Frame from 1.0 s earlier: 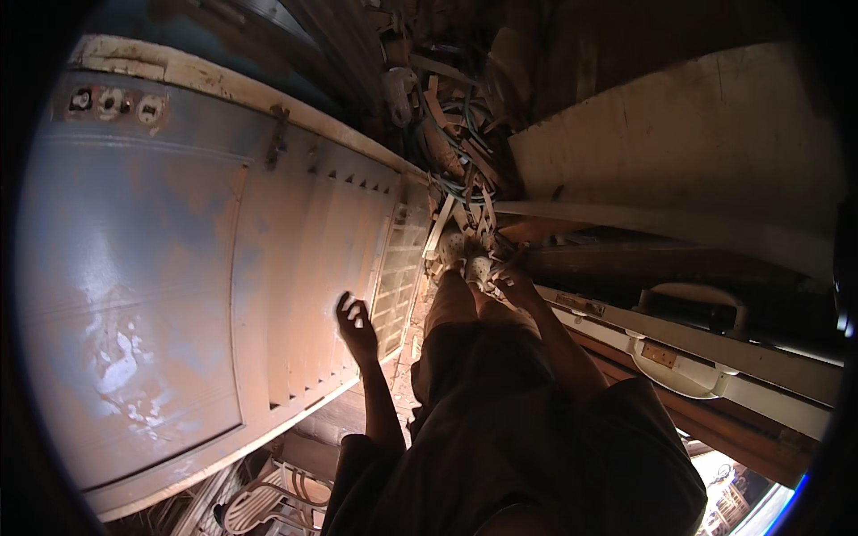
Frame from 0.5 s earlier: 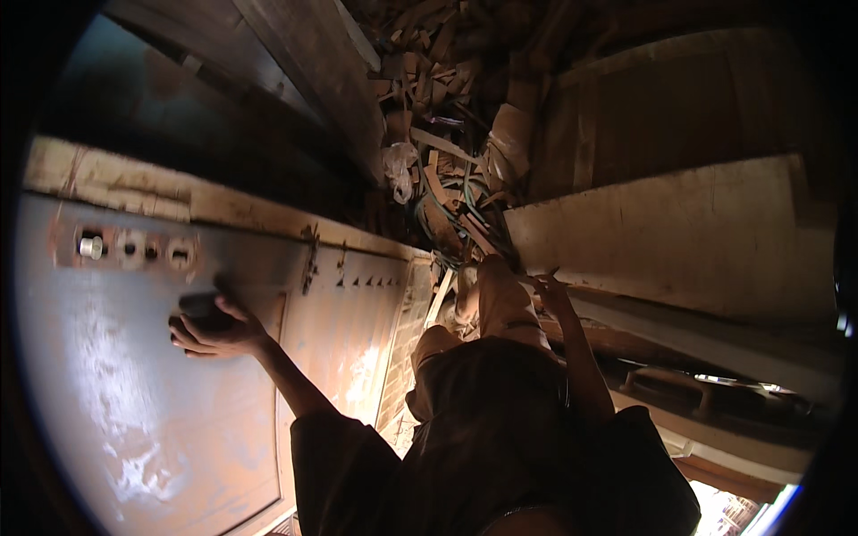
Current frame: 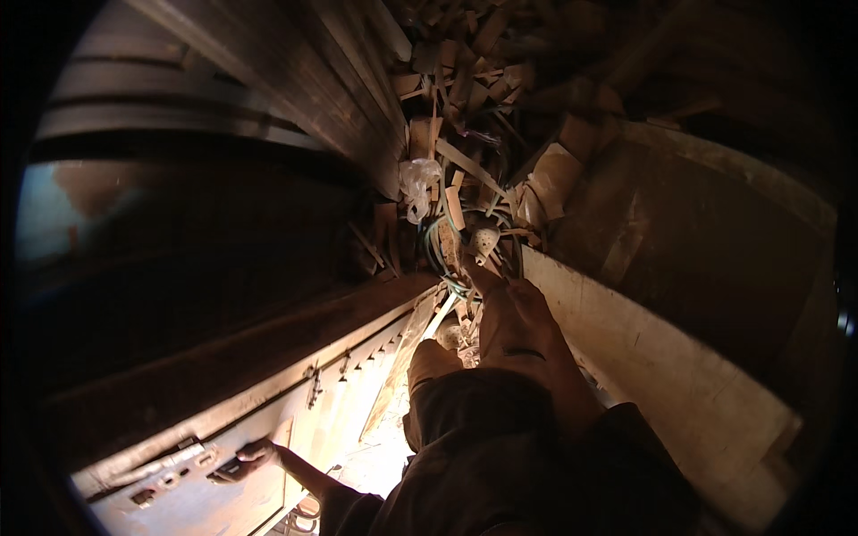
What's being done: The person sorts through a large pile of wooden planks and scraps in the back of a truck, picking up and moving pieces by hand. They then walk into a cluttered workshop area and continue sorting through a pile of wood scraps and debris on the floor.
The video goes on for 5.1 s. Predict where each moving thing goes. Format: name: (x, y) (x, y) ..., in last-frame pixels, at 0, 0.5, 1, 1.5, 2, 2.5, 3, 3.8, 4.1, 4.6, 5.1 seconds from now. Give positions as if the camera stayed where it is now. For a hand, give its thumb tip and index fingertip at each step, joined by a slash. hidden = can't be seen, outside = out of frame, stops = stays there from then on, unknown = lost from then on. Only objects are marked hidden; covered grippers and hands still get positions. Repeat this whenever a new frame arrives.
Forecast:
large rectangular wooden block: (424, 138) (424, 138) (424, 138) (425, 138) (438, 119) (438, 78) (440, 91) (533, 36) (582, 34) (566, 42) (567, 55)
left hand: (235, 455)/(216, 467) (386, 418)/(372, 416) (438, 141)/(422, 126) (437, 139)/(422, 127) (443, 131)/(414, 109) (433, 91)/(395, 67) (435, 91)/(397, 61) (550, 10)/outside outside (550, 18)/(530, 17) (569, 43)/(545, 43)
right hand: (511, 292)/(512, 285) (536, 258)/(535, 260) (521, 235)/(520, 238) (519, 256)/(516, 259) (528, 245)/(524, 248) (497, 154)/(511, 139) (464, 106)/(447, 85) (545, 45)/(529, 64) (590, 26)/(582, 43) (594, 35)/(576, 41) (583, 51)/(566, 57)

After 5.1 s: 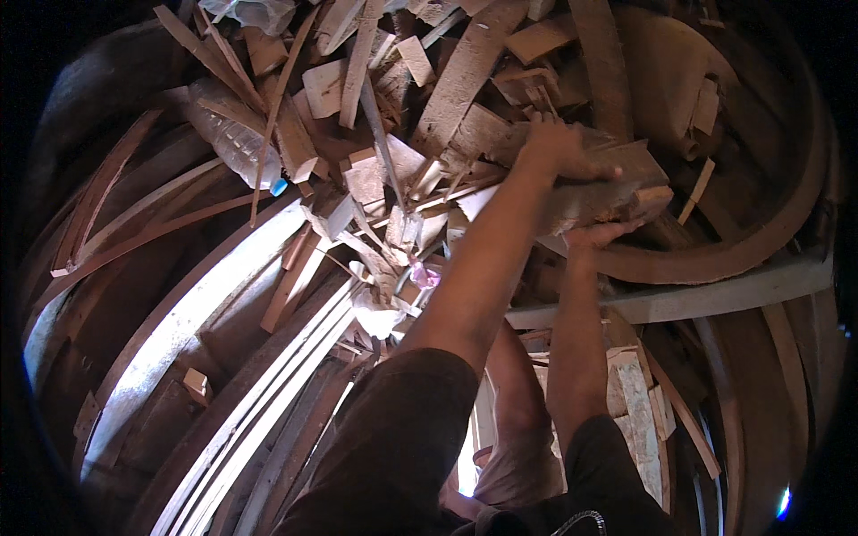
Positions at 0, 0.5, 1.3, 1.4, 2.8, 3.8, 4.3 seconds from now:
large rectangular wooden block: (603, 192) (554, 197) (439, 197) (443, 194) (482, 175) (457, 279) (366, 502)
short grey wooden block: (516, 142) (475, 179) (389, 185) (393, 183) (424, 181) (381, 277) (312, 499)
wooden block with jagged end: (327, 218) (327, 218) (327, 218) (327, 218) (360, 207) (331, 309) (270, 499)
left hand: (615, 186)/(568, 131) (528, 266)/(459, 198) (344, 203)/(322, 198) (348, 206)/(325, 200) (331, 177)/(354, 167) (289, 292)/(321, 267) (237, 494)/(253, 477)
right hand: (638, 202)/(603, 171) (601, 215)/(571, 182) (483, 169)/(446, 173) (485, 166)/(450, 170) (524, 149)/(481, 147) (484, 253)/(457, 232) (409, 518)/(377, 471)

